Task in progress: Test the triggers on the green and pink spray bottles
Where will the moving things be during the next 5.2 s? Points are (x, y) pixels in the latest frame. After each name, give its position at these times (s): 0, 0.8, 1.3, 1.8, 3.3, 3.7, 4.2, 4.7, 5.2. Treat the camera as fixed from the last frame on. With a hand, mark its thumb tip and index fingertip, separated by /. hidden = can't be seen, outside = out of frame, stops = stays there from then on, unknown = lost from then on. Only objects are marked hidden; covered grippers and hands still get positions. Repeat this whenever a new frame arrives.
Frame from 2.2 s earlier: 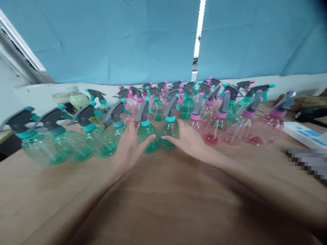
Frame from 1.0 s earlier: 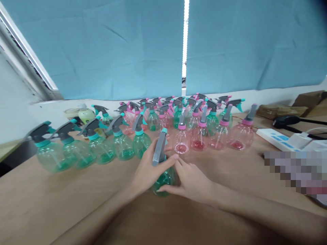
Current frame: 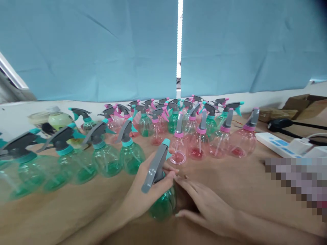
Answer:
left hand: (175, 171)/(173, 160) (172, 175)/(174, 170) (168, 175)/(173, 174) (170, 173)/(172, 170) (173, 171)/(172, 175) (173, 171)/(174, 158) (173, 175)/(176, 161) (169, 178)/(172, 167) (170, 178)/(173, 173)
right hand: (178, 218)/(172, 181) (185, 210)/(175, 185) stops

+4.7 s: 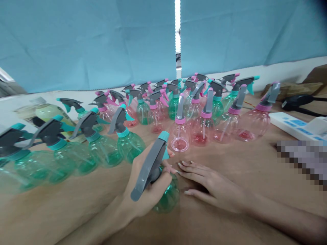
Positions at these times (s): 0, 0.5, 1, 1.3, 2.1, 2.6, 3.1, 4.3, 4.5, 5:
left hand: (169, 170)/(171, 158) (169, 170)/(173, 165) (170, 170)/(177, 164) (171, 170)/(176, 165) (170, 170)/(174, 166) (170, 170)/(175, 170) (169, 170)/(170, 169) (169, 167)/(173, 155) stops

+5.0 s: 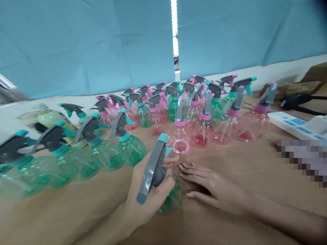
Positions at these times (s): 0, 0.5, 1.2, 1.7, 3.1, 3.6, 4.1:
left hand: (169, 172)/(173, 157) (170, 176)/(174, 159) (170, 172)/(173, 170) unknown

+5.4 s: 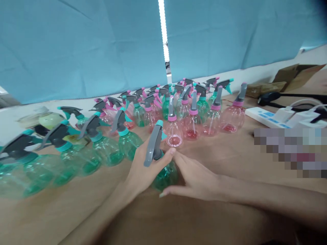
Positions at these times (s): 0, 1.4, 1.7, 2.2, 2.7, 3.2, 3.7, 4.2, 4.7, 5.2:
green spray bottle: (161, 162) (152, 132) (150, 131) stops
pink spray bottle: (173, 125) (173, 125) (173, 125) (173, 125) (173, 125) (172, 125) (179, 135) (178, 162) (158, 173) (156, 172)
left hand: (171, 148)/(168, 140) (166, 199)/(164, 175) (164, 194)/(164, 174) (170, 197)/(167, 171) (175, 187)/(177, 173) (163, 185)/(177, 183) (158, 183)/(170, 183) (170, 161)/(165, 145) (170, 151)/(163, 132) (161, 154)/(160, 137)
right hand: (162, 196)/(160, 155) (153, 145)/(153, 126) (155, 149)/(155, 126) (186, 141)/(184, 135) (178, 135)/(181, 118) (168, 133)/(175, 118) (174, 146)/(180, 130) (171, 183)/(179, 157) (150, 213)/(159, 168) (165, 210)/(165, 168)

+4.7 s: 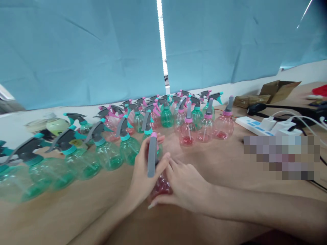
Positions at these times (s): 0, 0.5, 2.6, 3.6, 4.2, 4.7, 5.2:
pink spray bottle: (157, 174) (155, 173) (160, 165) stops
left hand: (168, 154)/(162, 137) (160, 156)/(160, 141) (166, 160)/(169, 142) (165, 161)/(166, 147) (164, 161)/(167, 144) unknown
right hand: (149, 211)/(158, 171) (163, 209)/(164, 172) (178, 196)/(171, 171) stops

